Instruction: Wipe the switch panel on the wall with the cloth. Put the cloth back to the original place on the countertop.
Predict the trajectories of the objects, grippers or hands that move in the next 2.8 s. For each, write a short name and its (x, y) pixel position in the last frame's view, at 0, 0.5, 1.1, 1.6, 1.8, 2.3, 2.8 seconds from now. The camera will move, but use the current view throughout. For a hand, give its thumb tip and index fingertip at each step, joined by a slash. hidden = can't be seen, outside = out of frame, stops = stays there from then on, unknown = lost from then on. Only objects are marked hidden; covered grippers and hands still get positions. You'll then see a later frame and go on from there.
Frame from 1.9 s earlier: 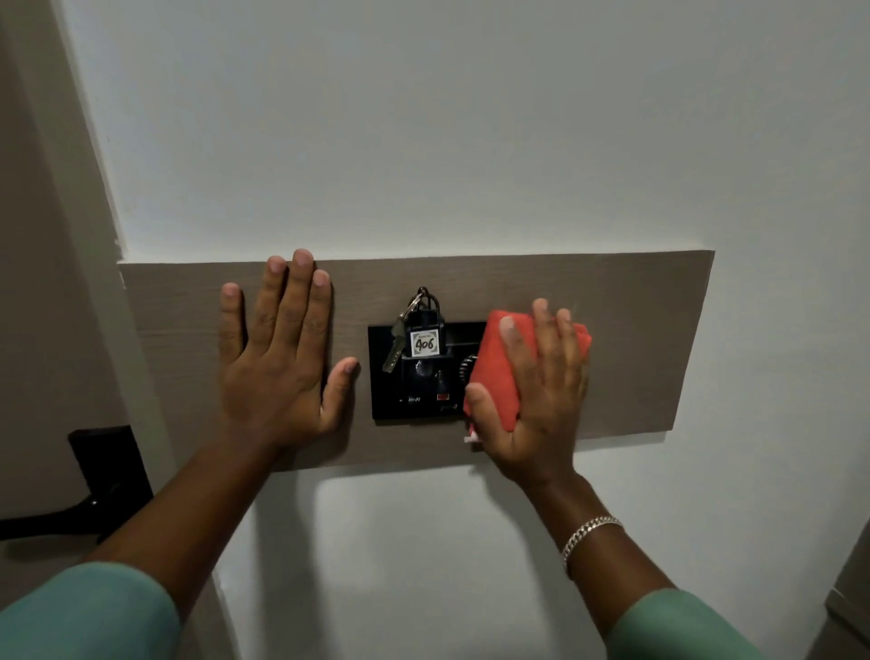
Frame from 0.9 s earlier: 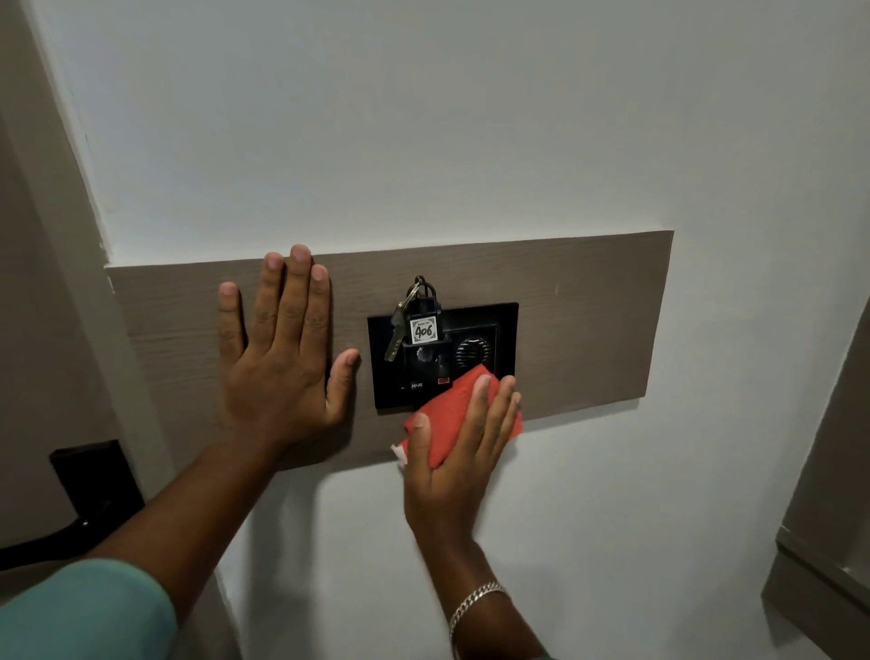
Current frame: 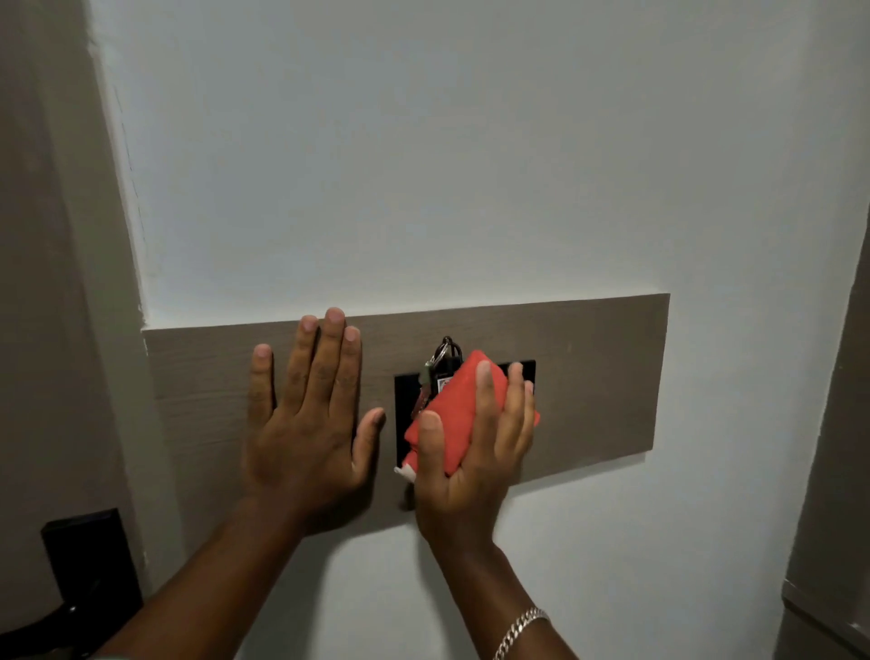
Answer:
folded red cloth: (465, 414) (485, 430) (491, 415) (616, 453) (724, 503) outside outside
left hand: (369, 402)/(340, 325) (375, 403)/(341, 323) (487, 456)/(450, 442) (630, 477)/(615, 456) (737, 507)/(704, 472) outside outside/(859, 624)
right hand: (434, 412)/(483, 362) (443, 452)/(465, 386) (471, 453)/(475, 379) (601, 512)/(617, 397) (731, 555)/(716, 468) outside outside

